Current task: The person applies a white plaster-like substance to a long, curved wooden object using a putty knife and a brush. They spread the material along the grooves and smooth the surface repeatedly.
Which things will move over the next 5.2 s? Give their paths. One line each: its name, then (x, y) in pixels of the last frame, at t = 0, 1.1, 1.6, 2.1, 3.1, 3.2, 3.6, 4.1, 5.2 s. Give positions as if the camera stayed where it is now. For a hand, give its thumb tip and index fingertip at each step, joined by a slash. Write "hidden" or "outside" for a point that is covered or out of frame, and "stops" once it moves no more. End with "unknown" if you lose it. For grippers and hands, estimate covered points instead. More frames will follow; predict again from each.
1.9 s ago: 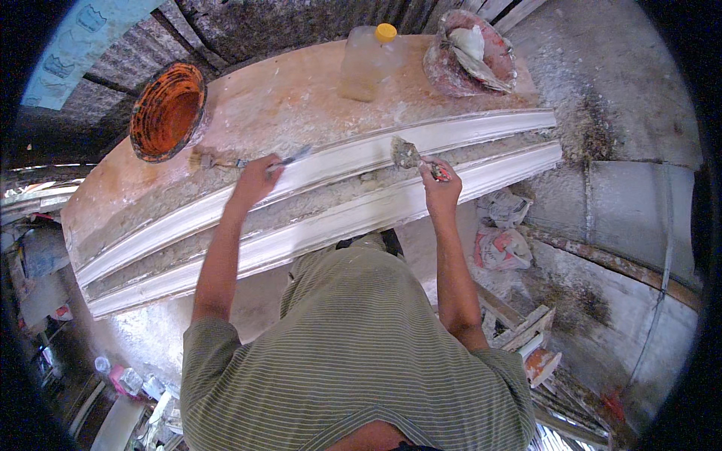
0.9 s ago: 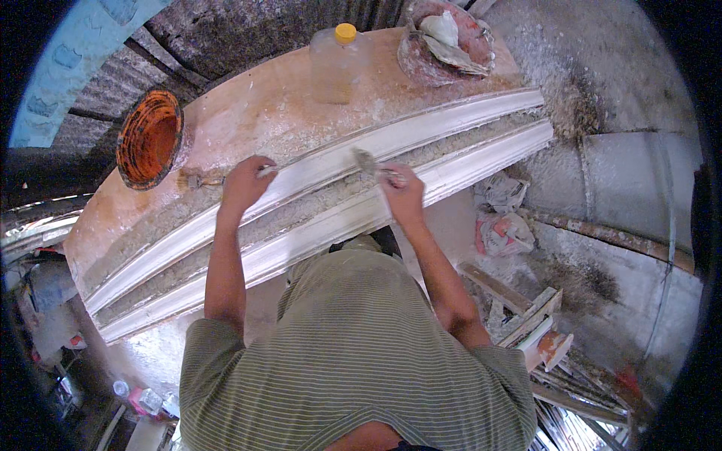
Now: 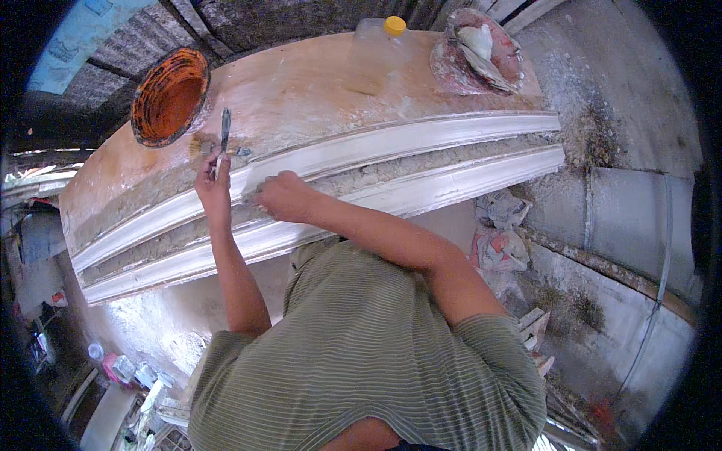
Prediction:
metal putty knife: (224, 133) (295, 185) (400, 156) (440, 147) (438, 146) (477, 144) (440, 131) (405, 120) (530, 105)
plaster-caked brush with red handle: (261, 194) (505, 182) (498, 203) (530, 203) (527, 223) (526, 212) (524, 161) (515, 177) (561, 173)
left hand: (226, 160)/(222, 155) (281, 197)/(283, 186) (386, 165)/(386, 155) (433, 152)/(431, 143) (436, 154)/(430, 143) (470, 149)/(465, 138) (438, 143)/(431, 137) (403, 128)/(396, 122) (529, 116)/(524, 114)
right hand: (275, 204)/(265, 201) (503, 188)/(509, 181) (502, 213)/(505, 209) (533, 212)/(533, 210) (530, 231)/(531, 229) (529, 221)/(530, 219) (529, 170)/(531, 166) (519, 185)/(521, 180) (565, 183)/(566, 181)

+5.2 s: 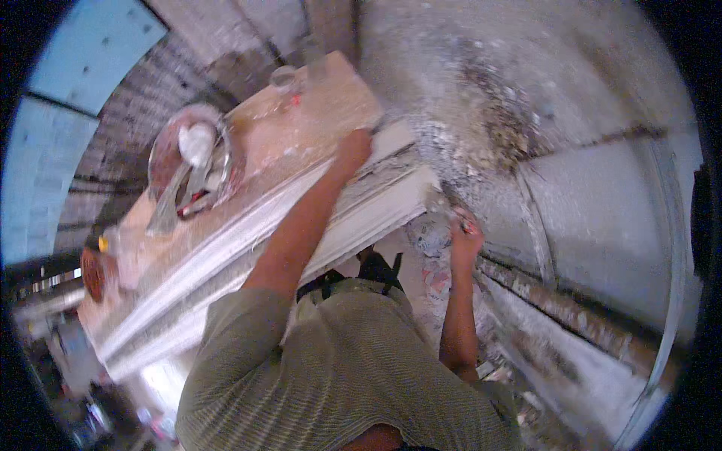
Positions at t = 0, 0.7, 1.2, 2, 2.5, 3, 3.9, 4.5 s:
metal putty knife: (377, 125) (225, 248) (206, 274) (213, 278) (237, 267) (263, 297) (215, 385) (165, 367)
plaster-caked brush with red handle: (446, 209) (294, 212) (377, 163) (276, 209) (414, 133) (437, 129) (210, 233) (133, 296)
left hand: (377, 143)/(374, 141) (236, 265)/(234, 260) (213, 288)/(211, 282) (223, 289)/(222, 281) (244, 287)/(242, 279) (270, 315)/(263, 309) (225, 392)/(223, 389) (172, 376)/(169, 373)
right hand: (455, 222)/(459, 216) (302, 215)/(303, 205) (363, 170)/(366, 162) (305, 209)/(303, 201) (406, 141)/(410, 131) (430, 119)/(435, 114) (206, 236)/(209, 228) (132, 295)/(132, 290)

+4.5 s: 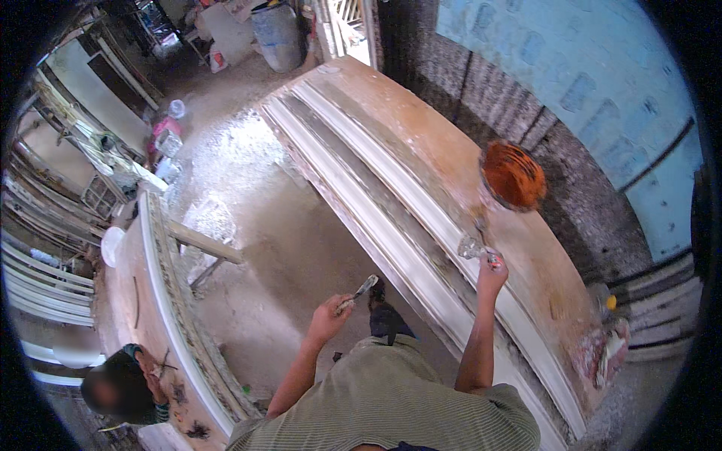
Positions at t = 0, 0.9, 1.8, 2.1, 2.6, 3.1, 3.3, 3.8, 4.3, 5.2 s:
metal putty knife: (361, 291) (257, 168) (246, 122) (260, 117) (260, 123) (264, 134) (270, 151) (377, 148) (422, 211) (430, 267)
plaster-caked brush with red handle: (478, 250) (305, 123) (272, 110) (369, 230) (397, 226) (344, 195) (417, 292) (414, 298) (426, 264) (462, 439)
left hand: (351, 307)/(348, 296) (249, 176)/(249, 175) (238, 128)/(242, 129) (251, 123)/(255, 124) (248, 129)/(254, 128) (251, 141)/(253, 143) (259, 155)/(263, 157) (358, 151)/(364, 152) (403, 204)/(411, 204) (420, 257)/(428, 258)
right hand: (484, 252)/(486, 250) (307, 119)/(312, 123) (271, 113)/(276, 111) (364, 226)/(368, 229) (392, 214)/(398, 220) (337, 198)/(346, 192) (408, 272)/(413, 284) (409, 294)/(418, 296) (420, 270)/(425, 263) (457, 441)/(455, 446)

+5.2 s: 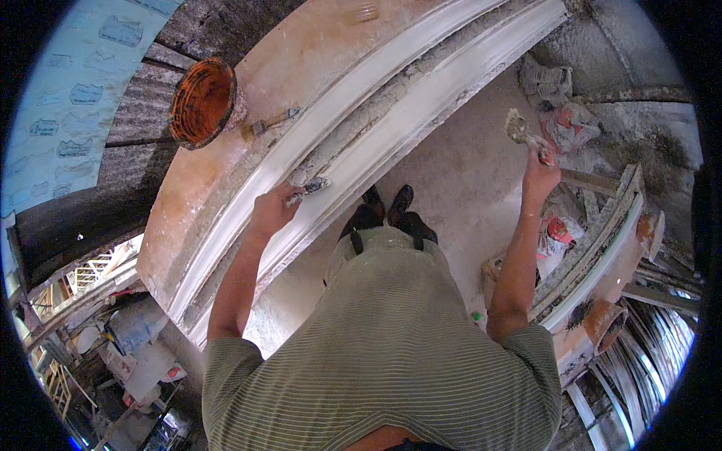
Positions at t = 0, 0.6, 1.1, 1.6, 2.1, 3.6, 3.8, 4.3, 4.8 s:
metal putty knife: (310, 188) (318, 182) (332, 126) (291, 175) (301, 193) (420, 116) (469, 76) (475, 72) (462, 85)
plaster-caked brush with red handle: (527, 136) (498, 152) (351, 167) (416, 98) (471, 97) (547, 158) (521, 146) (506, 114) (511, 96)
left hand: (299, 203)/(300, 191) (309, 192)/(311, 183) (328, 139)/(327, 127) (297, 185)/(292, 176) (299, 212)/(297, 205) (421, 131)/(412, 126) (466, 88)/(456, 92) (472, 87)/(465, 89) (465, 97)/(455, 97)
right hand: (528, 145)/(534, 145) (504, 159)/(509, 155) (360, 176)/(358, 168) (405, 112)/(403, 102) (466, 116)/(462, 102) (549, 167)/(552, 163) (528, 153)/(530, 148) (515, 117)/(516, 115) (518, 96)/(515, 95)

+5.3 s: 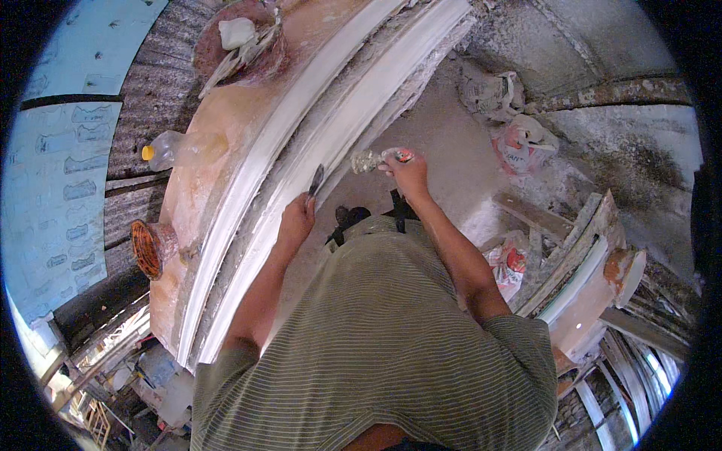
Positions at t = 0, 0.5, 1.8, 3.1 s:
metal putty knife: (315, 183) (334, 161) (311, 194) (277, 241)
plaster-caked brush with red handle: (378, 161) (424, 145) (428, 177) (392, 149)
left hand: (316, 196)/(312, 191) (326, 179)/(323, 170) (303, 220)/(308, 203) (288, 254)/(273, 244)
right hand: (387, 155)/(386, 155) (434, 143)/(434, 143) (437, 175)/(438, 174) (401, 144)/(402, 146)

